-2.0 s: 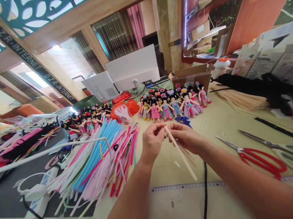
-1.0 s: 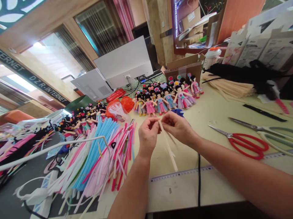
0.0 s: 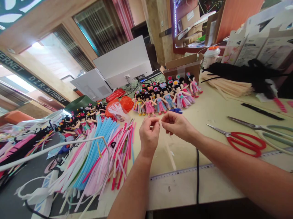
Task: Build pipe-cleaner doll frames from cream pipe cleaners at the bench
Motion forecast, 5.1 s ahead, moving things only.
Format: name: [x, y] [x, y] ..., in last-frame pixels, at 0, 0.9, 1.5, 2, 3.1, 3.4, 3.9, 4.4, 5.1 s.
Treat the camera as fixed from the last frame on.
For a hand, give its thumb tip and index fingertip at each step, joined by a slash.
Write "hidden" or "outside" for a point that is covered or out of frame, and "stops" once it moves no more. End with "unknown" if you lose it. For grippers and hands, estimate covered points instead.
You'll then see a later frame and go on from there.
bunch of cream pipe cleaners: [166, 140] [162, 140] [161, 139] [161, 139] [172, 133] [161, 135] [162, 135] [158, 134] [164, 137]
left hand: [157, 123]/[160, 121] [157, 122]/[157, 121] [159, 122]/[159, 121] [161, 122]/[159, 122] [164, 125]/[164, 123] [160, 125]/[163, 123] [162, 123]/[161, 123] [162, 124]/[162, 126] [160, 126]/[162, 129]

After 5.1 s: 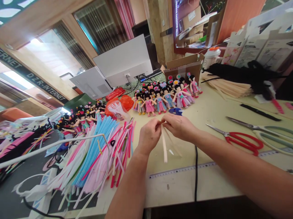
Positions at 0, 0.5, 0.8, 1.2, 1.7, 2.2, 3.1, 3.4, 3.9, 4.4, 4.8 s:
bunch of cream pipe cleaners: [164, 136] [160, 136] [160, 136] [157, 133] [163, 138] [157, 135] [164, 137] [164, 135] [165, 138] [166, 141] [165, 138]

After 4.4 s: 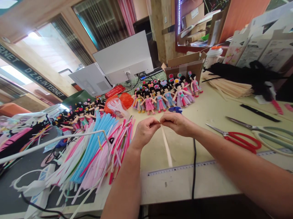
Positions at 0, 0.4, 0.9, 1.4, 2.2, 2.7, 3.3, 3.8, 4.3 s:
bunch of cream pipe cleaners: [165, 139] [165, 137] [160, 125] [164, 121] [164, 122] [166, 126] [163, 129] [161, 125] [163, 128]
left hand: [161, 126]/[160, 128] [160, 123]/[160, 123] [157, 118]/[157, 122] [163, 122]/[162, 123] [166, 122]/[162, 124] [162, 118]/[161, 122] [162, 117]/[160, 120] [159, 118]/[159, 120] [158, 119]/[160, 121]
right hand: [161, 123]/[162, 127] [162, 121]/[163, 124] [162, 119]/[163, 120] [160, 118]/[161, 121] [162, 120]/[162, 120] [162, 118]/[159, 114] [160, 119]/[157, 110] [159, 120]/[157, 114] [159, 120]/[156, 116]

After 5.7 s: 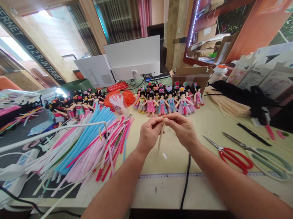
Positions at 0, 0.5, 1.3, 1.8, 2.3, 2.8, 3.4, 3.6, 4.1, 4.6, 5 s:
bunch of cream pipe cleaners: [161, 134] [160, 133] [162, 134] [163, 135] [162, 135] [171, 126] [158, 125] [156, 126] [157, 128] [153, 124] [153, 123]
left hand: [166, 121]/[166, 121] [168, 122]/[165, 123] [164, 121]/[169, 130] [167, 124]/[169, 130] [171, 126]/[171, 131] [173, 130]/[170, 138] [163, 123]/[161, 128] [161, 122]/[159, 127] [162, 123]/[161, 128] [157, 119]/[157, 126] [157, 123]/[157, 128]
right hand: [164, 121]/[165, 120] [166, 120]/[167, 121] [166, 119]/[168, 122] [166, 119]/[166, 121] [168, 118]/[170, 121] [180, 109]/[180, 113] [167, 128]/[165, 126] [164, 164]/[162, 165] unknown

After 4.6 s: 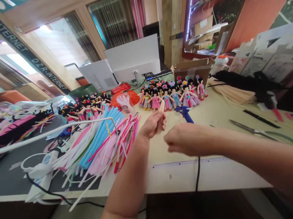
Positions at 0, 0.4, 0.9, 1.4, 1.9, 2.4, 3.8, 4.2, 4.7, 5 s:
bunch of cream pipe cleaners: [161, 116] [160, 116] [170, 122] [170, 122] [168, 125] [168, 129] [170, 122] [170, 122] [168, 124] [171, 122]
left hand: [164, 111]/[164, 118] [165, 115]/[164, 121] [174, 122]/[173, 125] [173, 124]/[171, 125] [173, 123]/[171, 126] [169, 129]/[172, 128] [164, 129]/[167, 125] [166, 129]/[168, 125] [176, 122]/[175, 129] [176, 122]/[174, 130]
right hand: [171, 142]/[178, 145] [170, 125]/[172, 126] [173, 118]/[172, 118] [172, 118]/[174, 120] [171, 119]/[172, 122] [171, 120]/[173, 123] [174, 116]/[176, 117] [175, 115]/[176, 116] [171, 121]/[172, 122] [171, 120]/[173, 122]

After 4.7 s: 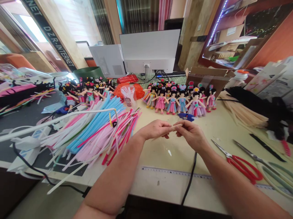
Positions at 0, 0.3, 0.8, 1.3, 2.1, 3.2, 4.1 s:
left hand: [180, 129]/[175, 136] [179, 129]/[174, 137] [175, 127]/[174, 135] [175, 129]/[172, 135] [174, 129]/[173, 135] stops

